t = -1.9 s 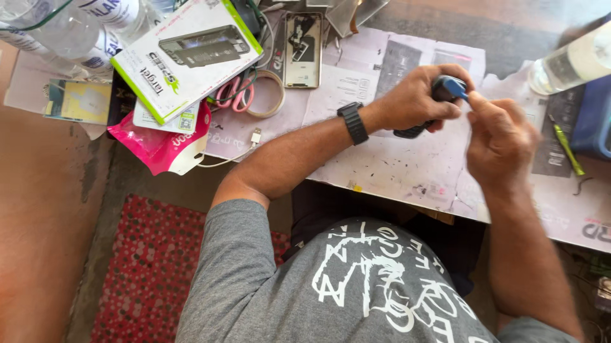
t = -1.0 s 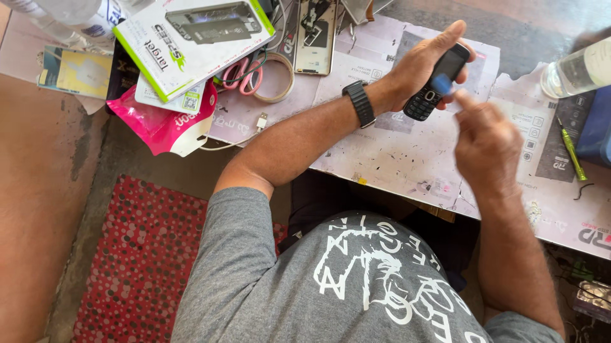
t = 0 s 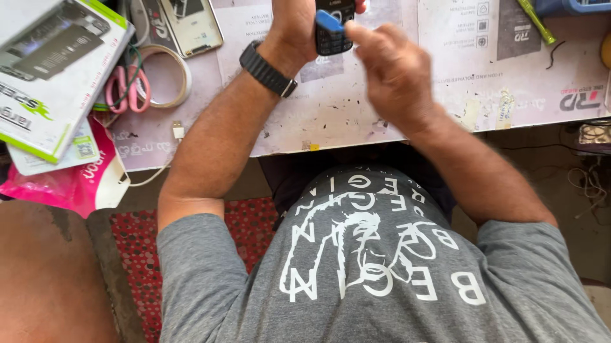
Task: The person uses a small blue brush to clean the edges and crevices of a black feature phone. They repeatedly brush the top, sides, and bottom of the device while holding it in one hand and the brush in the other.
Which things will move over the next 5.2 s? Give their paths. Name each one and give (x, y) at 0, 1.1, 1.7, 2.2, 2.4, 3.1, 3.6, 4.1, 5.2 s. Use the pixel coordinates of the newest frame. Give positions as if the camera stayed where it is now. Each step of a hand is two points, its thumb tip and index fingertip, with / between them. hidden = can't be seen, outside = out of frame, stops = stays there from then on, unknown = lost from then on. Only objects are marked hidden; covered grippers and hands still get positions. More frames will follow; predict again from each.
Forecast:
black feature phone: (335, 15) (347, 38) (349, 42) (354, 43) (348, 42) (349, 43) (347, 41) (348, 36) (328, 40)
small blue brush: (347, 30) (397, 6) (380, 10) (386, 20) (397, 17) (389, 16) (386, 14) (395, 2) (374, 41)
left hand: outside outside outside/(392, 5) outside/(395, 10) outside/(391, 5) outside/(390, 6) outside/(390, 6) outside outside
right hand: (369, 44)/(355, 25) (424, 16)/outside (411, 21)/(391, 9) (414, 25)/(397, 13) (417, 24)/(401, 16) (413, 23)/(396, 10) (410, 23)/(393, 9) (413, 13)/(394, 0) (408, 29)/(389, 24)

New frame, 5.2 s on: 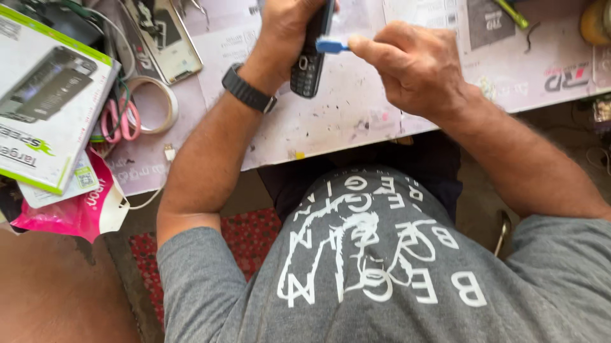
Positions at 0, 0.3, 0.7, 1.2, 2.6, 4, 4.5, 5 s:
black feature phone: (312, 50) (309, 50) (319, 26) (322, 20) (342, 27) (336, 28) outside (339, 23)
small blue brush: (349, 48) (357, 14) (379, 20) outside outside outside (369, 6) (389, 4)
left hand: outside outside/(329, 9) outside outside (337, 31)/outside (335, 39)/outside (339, 18)/outside (341, 22)/outside
right hand: (381, 32)/(361, 30) (374, 33)/(361, 36) (376, 34)/(375, 2) (384, 11)/outside outside (393, 4)/outside (401, 2)/outside (410, 11)/outside

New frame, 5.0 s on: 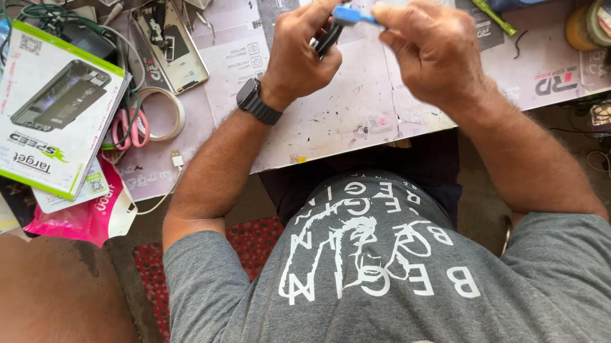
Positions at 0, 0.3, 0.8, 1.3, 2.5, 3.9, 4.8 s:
black feature phone: (328, 38) (331, 49) (312, 35) (304, 36) (308, 48) (324, 35) (321, 35)
small blue brush: (372, 20) (372, 28) (331, 44) (352, 59) (351, 21) (360, 6) (352, 52)
left hand: (330, 37)/outside (331, 51)/(352, 11) outside/(321, 7) outside/(312, 11) outside/(341, 5) outside/(340, 2) (314, 5)/(331, 9)
right hand: (392, 26)/(387, 13) (389, 34)/(383, 24) (362, 42)/(350, 38) (365, 50)/(349, 47) (371, 33)/(352, 33) (384, 18)/(369, 10) (339, 71)/(352, 27)

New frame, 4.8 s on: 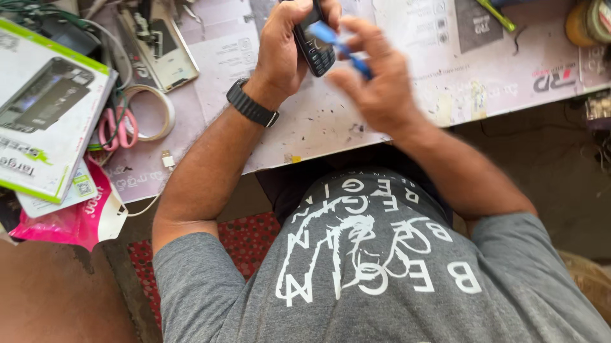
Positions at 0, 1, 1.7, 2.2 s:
black feature phone: (312, 35) (454, 32) (455, 49) (482, 63)
small blue brush: (344, 51) (448, 39) (315, 37) (318, 31)
left hand: (305, 4)/(322, 9) outside outside/(275, 2) outside
right hand: (332, 70)/(343, 26) (446, 70)/(459, 42) (440, 61)/(457, 41) (349, 125)/(354, 96)

